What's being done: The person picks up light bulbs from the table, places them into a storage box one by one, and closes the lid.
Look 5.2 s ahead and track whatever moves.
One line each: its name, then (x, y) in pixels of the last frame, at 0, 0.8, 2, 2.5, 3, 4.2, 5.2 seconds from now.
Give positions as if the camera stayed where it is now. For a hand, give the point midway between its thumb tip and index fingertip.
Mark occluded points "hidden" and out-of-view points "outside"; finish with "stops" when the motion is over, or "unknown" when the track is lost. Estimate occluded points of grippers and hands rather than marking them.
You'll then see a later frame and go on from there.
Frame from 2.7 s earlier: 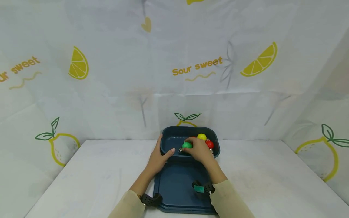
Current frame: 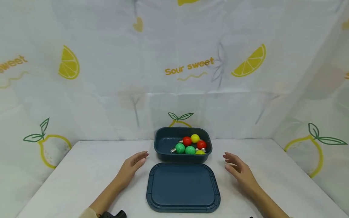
dark blue box lid: (183, 187) (183, 187) (185, 170) (190, 153) (191, 127) (184, 139) (182, 143)
left hand: (150, 156) (157, 185) (155, 160) (157, 143) (157, 126) (168, 136) (164, 140)
right hand: (229, 158) (216, 186) (220, 166) (230, 146) (233, 128) (209, 135) (210, 139)

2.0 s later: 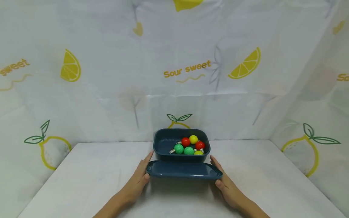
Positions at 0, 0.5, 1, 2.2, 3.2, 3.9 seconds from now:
dark blue box lid: (183, 170) (188, 153) (189, 128) (182, 140) (181, 144) hidden
left hand: (155, 161) (156, 144) (156, 127) (167, 137) (163, 141) unknown
right hand: (218, 165) (227, 146) (230, 128) (207, 136) (208, 139) unknown

